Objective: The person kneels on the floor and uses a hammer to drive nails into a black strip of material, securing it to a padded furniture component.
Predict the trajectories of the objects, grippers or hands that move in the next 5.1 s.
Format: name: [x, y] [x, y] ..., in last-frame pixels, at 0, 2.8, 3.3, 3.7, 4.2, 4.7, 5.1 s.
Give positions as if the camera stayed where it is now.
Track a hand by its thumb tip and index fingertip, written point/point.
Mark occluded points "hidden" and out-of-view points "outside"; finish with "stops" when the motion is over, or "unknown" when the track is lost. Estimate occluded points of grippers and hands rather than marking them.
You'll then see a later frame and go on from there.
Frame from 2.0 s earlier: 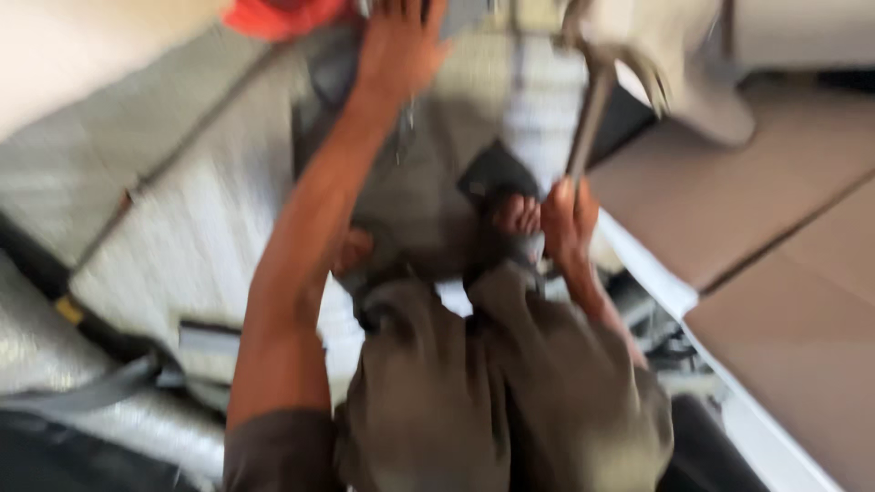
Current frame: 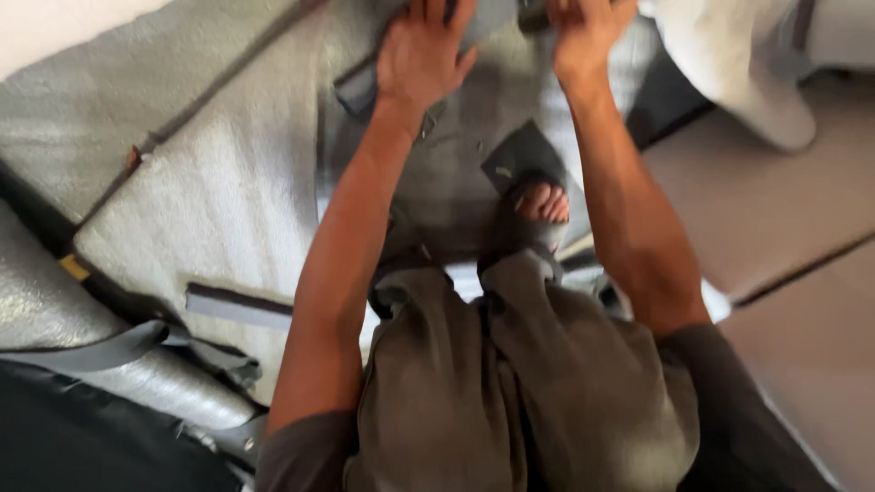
claw hammer: [539, 14] [573, 40] [563, 42] [577, 50] [575, 107] [556, 151] [550, 159]
dark grey strip of material: [481, 19] hidden [442, 29] [445, 57] [462, 40] [542, 141] [542, 141]
left hand: [472, 42]/outside [462, 26]/outside [463, 12]/outside outside [469, 8]/outside unknown
right hand: outside/[598, 11] [559, 83]/[553, 88] [561, 89]/[558, 88] [565, 101]/[557, 110] [572, 160]/[569, 172] [561, 206]/[570, 205] [556, 218]/[554, 212]

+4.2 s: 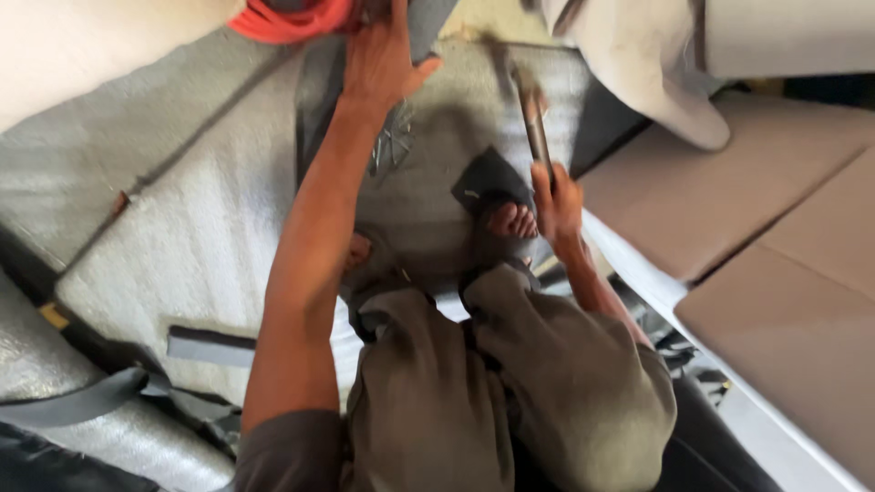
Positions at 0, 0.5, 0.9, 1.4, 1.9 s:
claw hammer: [533, 123] [524, 169] stops
dark grey strip of material: [427, 21] [490, 73] [490, 73] [490, 73] hidden
right hand: [537, 168]/[536, 181] [534, 216]/[542, 216] [531, 229]/[529, 224] [529, 224]/[530, 211] [533, 221]/[533, 217]

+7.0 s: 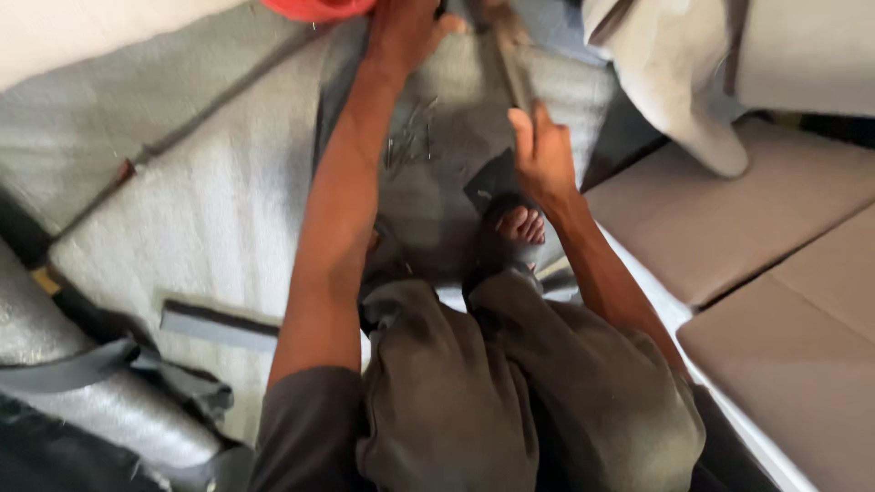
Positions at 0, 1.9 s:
claw hammer: [510, 66] [549, 126]
left hand: [466, 23]/[446, 1] [450, 80]/[447, 58]
right hand: [524, 119]/[527, 116] [549, 167]/[541, 185]

